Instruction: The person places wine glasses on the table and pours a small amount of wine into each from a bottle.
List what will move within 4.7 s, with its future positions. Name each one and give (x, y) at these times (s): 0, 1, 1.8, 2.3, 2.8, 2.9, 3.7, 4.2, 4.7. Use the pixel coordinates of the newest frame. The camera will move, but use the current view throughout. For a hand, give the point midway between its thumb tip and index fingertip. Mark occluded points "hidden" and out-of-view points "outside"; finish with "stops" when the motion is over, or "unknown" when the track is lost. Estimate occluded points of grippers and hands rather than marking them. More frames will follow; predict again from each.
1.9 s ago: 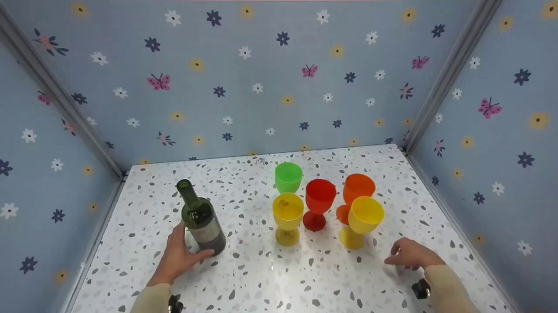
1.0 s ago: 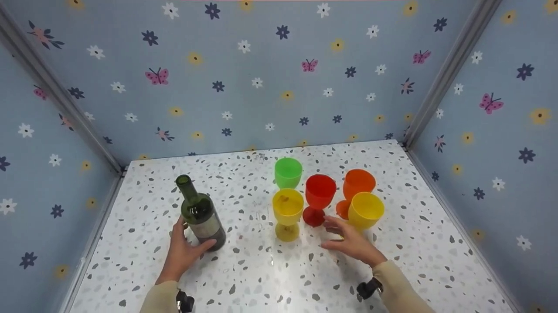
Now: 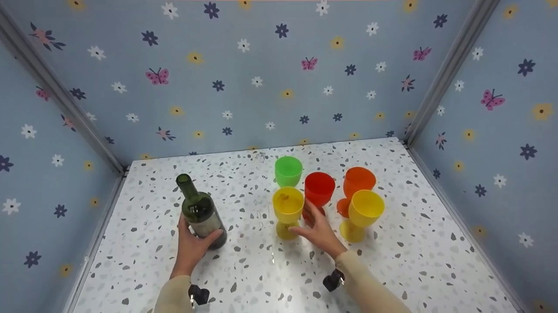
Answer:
green wine bottle: (201, 215) (201, 214) (202, 212) (209, 207) (214, 211) (216, 211) (222, 217) (223, 220) (222, 223)
left hand: (198, 213) (204, 213) (206, 209) (212, 206) (213, 209) (214, 210) (218, 215) (218, 218) (218, 220)
right hand: (291, 207) (282, 201) (281, 201) (281, 201) (280, 202) (280, 201) (277, 201) stops

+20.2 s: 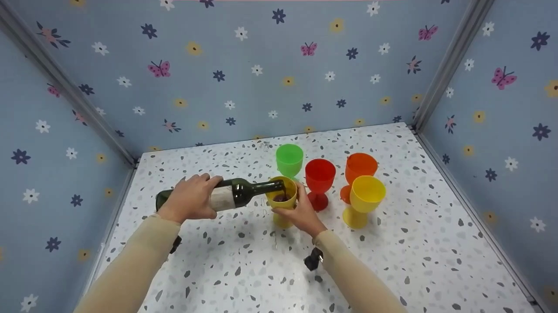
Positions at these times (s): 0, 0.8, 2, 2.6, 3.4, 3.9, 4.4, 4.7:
green wine bottle: (221, 195) (220, 195) (231, 211) (211, 222) (213, 217) (214, 217) (216, 219) (217, 222)
yellow plastic goblet: (282, 200) (282, 200) (282, 200) (282, 200) (271, 202) stops
left hand: (213, 191) (212, 192) (223, 211) (203, 221) (209, 219) (211, 218) (213, 220) (213, 224)
right hand: (275, 190) (275, 190) (276, 190) (275, 190) (265, 193) (277, 201) (315, 192) (318, 177)

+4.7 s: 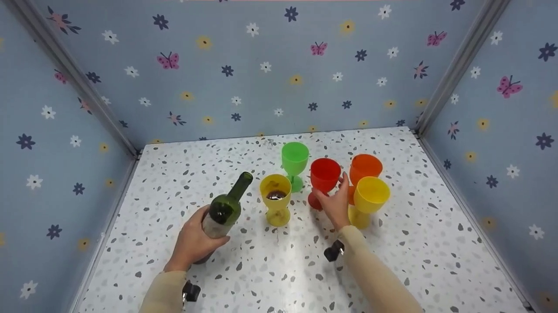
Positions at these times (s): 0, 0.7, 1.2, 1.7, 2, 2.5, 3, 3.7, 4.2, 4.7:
green wine bottle: (221, 217) (221, 219) (229, 225) (236, 230) (238, 229) (239, 226) (239, 226) (239, 223) (244, 219) (244, 217)
red plastic goblet: (323, 182) (320, 190) (315, 211) (306, 216) stops
left hand: (216, 218) (218, 220) (225, 223) (232, 227) (232, 225) (233, 223) (236, 223) (233, 220) (235, 216) (236, 214)
right hand: (323, 176) (315, 178) (307, 199) (299, 205) (298, 207) (297, 207) (302, 201) stops

